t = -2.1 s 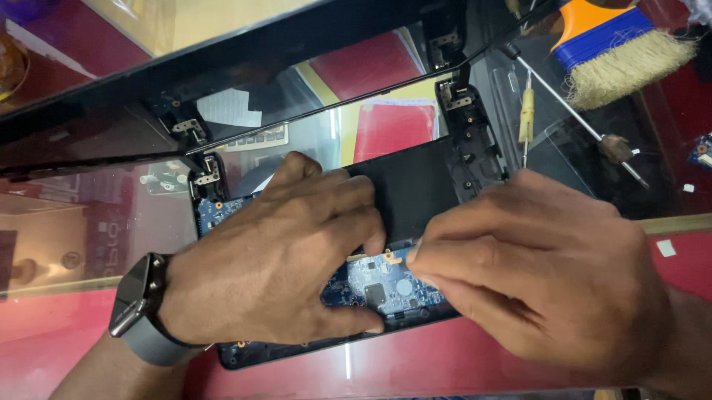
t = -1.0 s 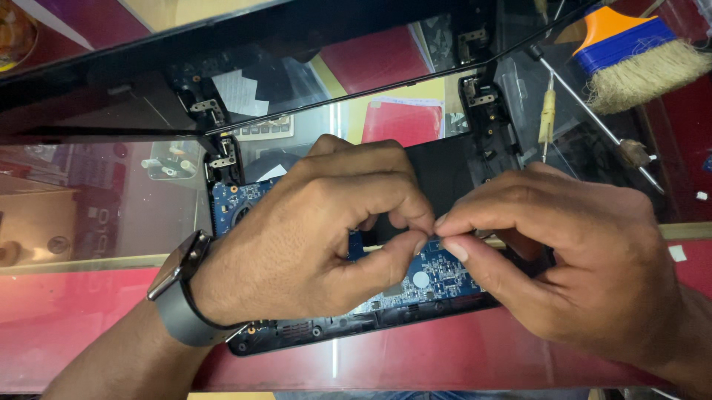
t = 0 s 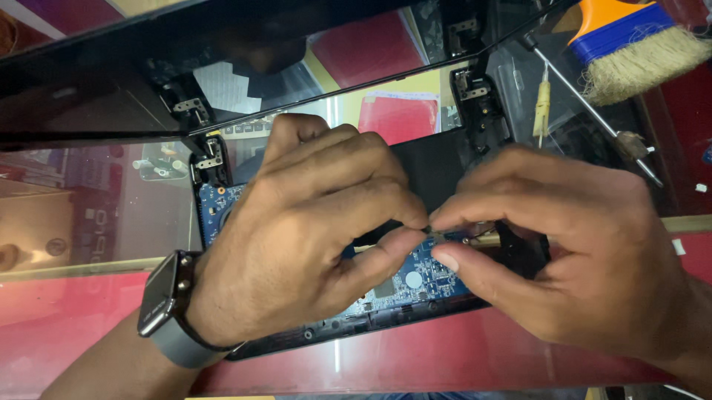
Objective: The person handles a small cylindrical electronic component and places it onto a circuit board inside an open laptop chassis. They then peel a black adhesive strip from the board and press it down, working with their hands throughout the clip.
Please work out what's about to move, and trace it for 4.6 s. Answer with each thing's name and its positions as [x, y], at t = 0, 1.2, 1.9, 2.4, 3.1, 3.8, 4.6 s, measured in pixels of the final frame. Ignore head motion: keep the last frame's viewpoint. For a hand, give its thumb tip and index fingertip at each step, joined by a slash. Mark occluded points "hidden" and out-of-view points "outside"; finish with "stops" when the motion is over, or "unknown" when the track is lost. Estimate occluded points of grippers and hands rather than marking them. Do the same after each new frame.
blue circuit board: [387, 291] [387, 291] [387, 291] [387, 291] [387, 291] [387, 291] [368, 289]
small wired electronic component: [429, 231] [404, 252] [412, 252] [419, 250] [419, 250] [424, 244] [412, 247]
left hand: [427, 228]/[417, 225] [387, 264]/[389, 248] [381, 262]/[391, 260] [386, 258]/[385, 252] [392, 258]/[391, 249] [384, 262]/[383, 230] [378, 327]/[348, 253]
right hand: [431, 245]/[437, 223] [409, 242]/[423, 257] [434, 251]/[417, 244] [423, 235]/[435, 246] [423, 270]/[434, 238] [430, 245]/[432, 251] [424, 253]/[421, 251]

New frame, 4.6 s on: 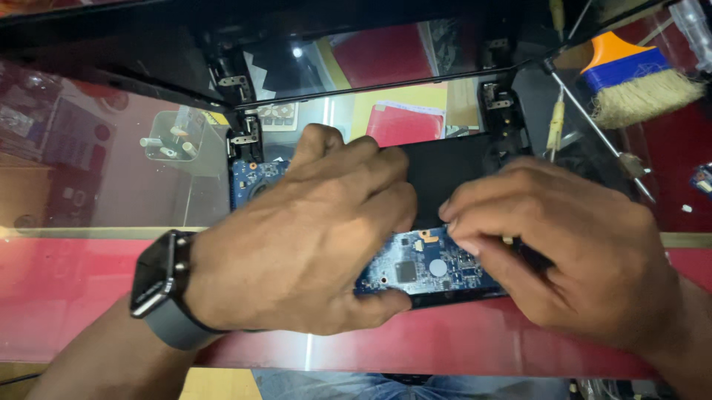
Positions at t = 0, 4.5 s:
blue circuit board: [395, 269] [420, 289]
small wired electronic component: [447, 229] [464, 257]
left hand: [400, 307]/[380, 232] [436, 320]/[426, 241]
right hand: [457, 235]/[457, 232] [480, 248]/[470, 250]

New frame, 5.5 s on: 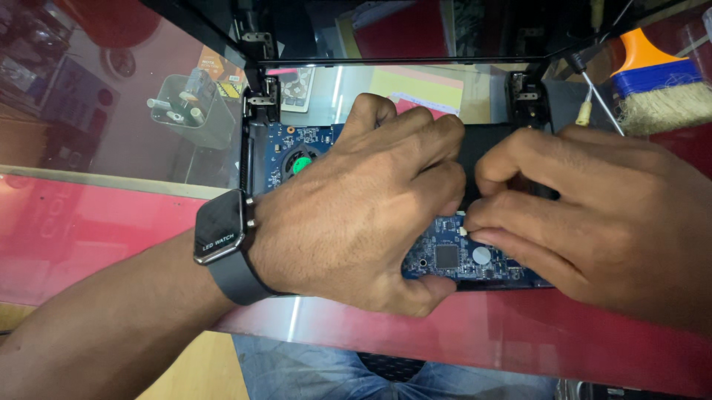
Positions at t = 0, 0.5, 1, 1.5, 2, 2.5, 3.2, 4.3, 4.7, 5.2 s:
blue circuit board: [432, 251] [430, 253] [427, 253] [429, 254] [431, 254] [429, 254] [429, 255] [436, 287] [465, 292] [449, 296]
small wired electronic component: [467, 232] [468, 232] [463, 229] [466, 230] [467, 233] [467, 232] [467, 233] [539, 224] [531, 241] [526, 260]
left hand: [442, 294]/[431, 210] [443, 298]/[433, 212] [441, 296]/[430, 214] [443, 294]/[425, 215] [445, 293]/[429, 214] [444, 296]/[425, 212] [442, 295]/[426, 215] [468, 362]/[470, 245] [495, 369]/[478, 251] [477, 367]/[480, 253]
right hand: [474, 225]/[473, 217] [481, 222]/[474, 218] [478, 224]/[471, 222] [480, 224]/[481, 225] [476, 211]/[484, 230] [468, 219]/[474, 230] [481, 220]/[481, 238] [526, 216]/[533, 222] [539, 241]/[549, 243] [535, 260]/[532, 263]

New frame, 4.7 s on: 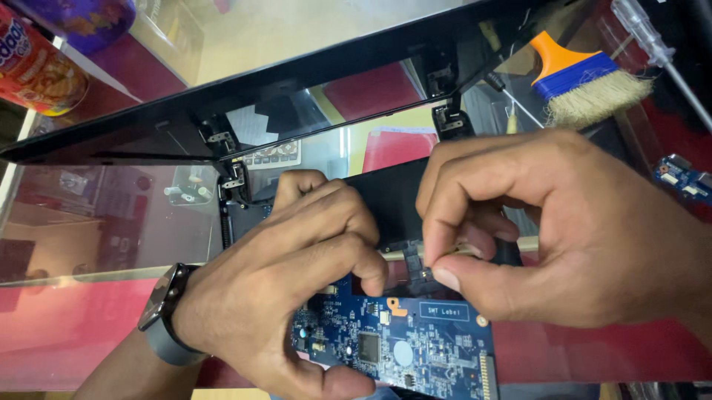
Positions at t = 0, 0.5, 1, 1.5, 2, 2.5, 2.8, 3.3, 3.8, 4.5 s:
blue circuit board: [356, 331] [354, 334] [353, 337] [357, 333] [371, 315] [376, 312] [382, 302] [387, 286] [382, 276] [381, 269]
small wired electronic component: [427, 272] [427, 289] [428, 263] [432, 280] [425, 294] [429, 286] [424, 277] [409, 262] [403, 250] [398, 244]
left hand: [366, 392]/[378, 291] [376, 391]/[381, 292] [376, 393]/[377, 296] [386, 389]/[377, 292] [384, 354]/[377, 275] [393, 348]/[377, 274] [397, 335]/[379, 266] [403, 314]/[378, 249] [404, 307]/[373, 238] [402, 294]/[372, 229]
right hand: [437, 270]/[438, 272] [438, 286]/[429, 291] [434, 258]/[433, 265] [439, 275]/[436, 282] [444, 293]/[442, 303] [447, 288]/[444, 292] [437, 272]/[440, 277] [416, 248]/[415, 260] [407, 233]/[411, 244] [404, 226]/[408, 239]

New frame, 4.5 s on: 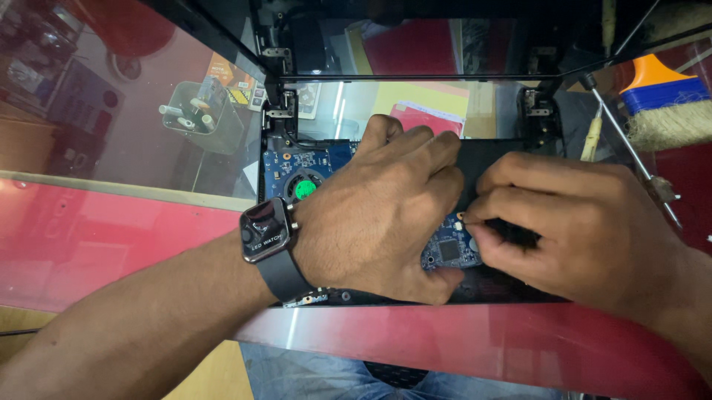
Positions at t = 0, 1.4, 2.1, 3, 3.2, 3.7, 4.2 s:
blue circuit board: [438, 248] [414, 241] [418, 243] [420, 249] [422, 255] [417, 252] [404, 263]
left hand: [455, 279]/[438, 203] [388, 318]/[426, 171] [402, 290]/[427, 214] [402, 297]/[425, 217] [403, 296]/[441, 214] [401, 300]/[423, 228] [379, 313]/[420, 232]
right hand: [476, 207]/[478, 221] [578, 242]/[566, 192] [585, 241]/[562, 213] [561, 230]/[553, 201] [558, 231]/[541, 201] [515, 297]/[484, 232] [498, 303]/[493, 238]

